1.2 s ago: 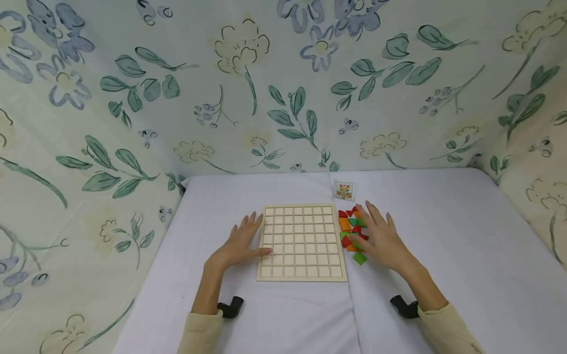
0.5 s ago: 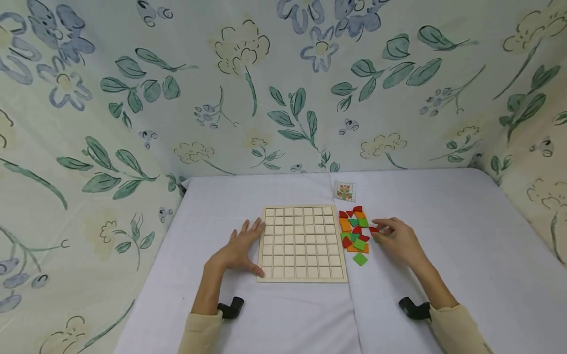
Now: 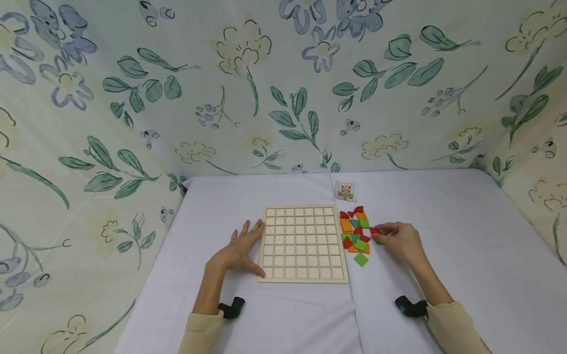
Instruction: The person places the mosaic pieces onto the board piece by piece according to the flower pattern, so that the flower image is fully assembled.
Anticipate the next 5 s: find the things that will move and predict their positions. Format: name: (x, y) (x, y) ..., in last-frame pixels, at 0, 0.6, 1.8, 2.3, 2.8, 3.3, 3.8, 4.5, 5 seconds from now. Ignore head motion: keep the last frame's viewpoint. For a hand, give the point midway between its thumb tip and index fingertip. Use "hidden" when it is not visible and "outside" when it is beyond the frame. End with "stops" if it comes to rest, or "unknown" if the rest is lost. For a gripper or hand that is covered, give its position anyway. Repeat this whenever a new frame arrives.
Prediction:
red quarter-circle tile: (375, 231) (374, 230) (372, 230) (366, 229) (344, 224) (320, 221) (312, 219) stops
right hand: (380, 234) (379, 233) (379, 229) (374, 226) (354, 221) (328, 217) (319, 215) (316, 219) (315, 220)

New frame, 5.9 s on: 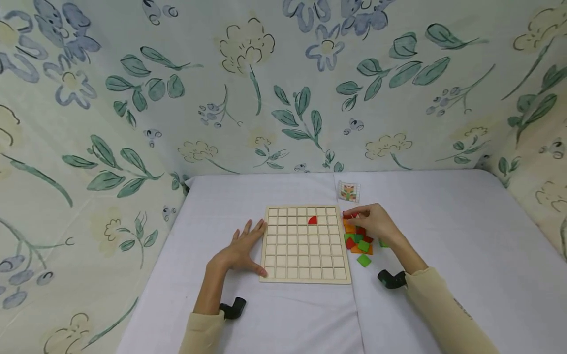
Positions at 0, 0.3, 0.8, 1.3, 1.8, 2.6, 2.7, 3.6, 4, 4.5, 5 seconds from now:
red triangle tile: (354, 213) (354, 213) (354, 213) (354, 213) (355, 214) (352, 214) (352, 214) (352, 209) (317, 214) (304, 219) (302, 219)
right hand: (351, 219) (363, 226) (373, 224) (361, 214) (362, 214) (359, 214) (359, 213) (358, 212) (323, 216) (309, 220) (308, 220)

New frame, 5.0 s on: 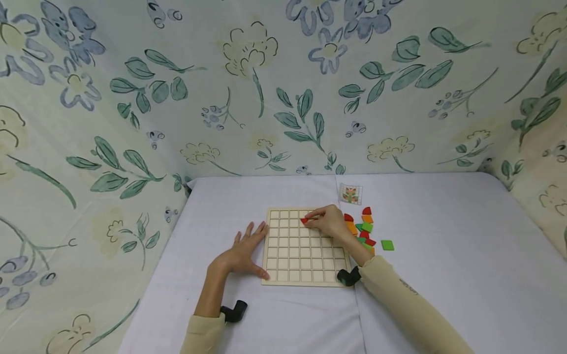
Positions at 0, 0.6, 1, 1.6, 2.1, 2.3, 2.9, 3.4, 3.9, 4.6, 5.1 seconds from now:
red quarter-circle tile: (348, 217) (348, 217) (348, 217) (348, 217) (346, 218) (346, 218) (345, 217) (313, 218) (296, 223) stops
right hand: (310, 222) (308, 222) (320, 218) (356, 216) (354, 219) (354, 219) (352, 219) (320, 221) (301, 224) stops

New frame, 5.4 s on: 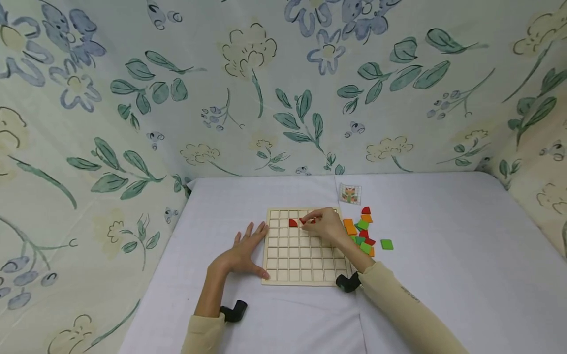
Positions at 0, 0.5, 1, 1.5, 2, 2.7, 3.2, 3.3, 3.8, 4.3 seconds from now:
orange square tile: (350, 226) (350, 226) (350, 226) (349, 228) (349, 228) (318, 232) stops
right hand: (308, 225) (357, 224) (370, 233) (359, 231) (359, 232) (325, 233) stops

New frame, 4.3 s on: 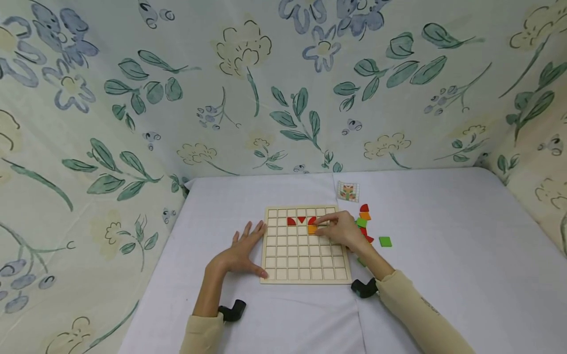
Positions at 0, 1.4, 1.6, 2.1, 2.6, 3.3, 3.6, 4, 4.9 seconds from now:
orange square tile: (365, 215) (365, 215) (364, 215) (366, 215) (368, 215) (348, 214) (319, 224) (305, 231) (303, 230)
right hand: (321, 229) (374, 216) (373, 215) (376, 216) (377, 217) (356, 216) (327, 225) (311, 232) (309, 230)

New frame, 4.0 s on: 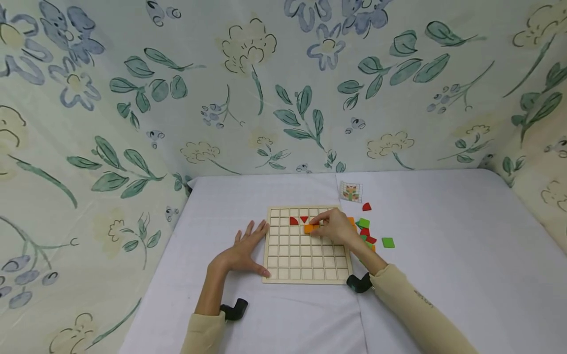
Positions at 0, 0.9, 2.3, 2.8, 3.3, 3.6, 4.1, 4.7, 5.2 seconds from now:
right hand: (315, 231) (312, 229) (356, 223) (371, 232) (383, 246) (381, 249) (381, 251) (387, 244) (386, 246)

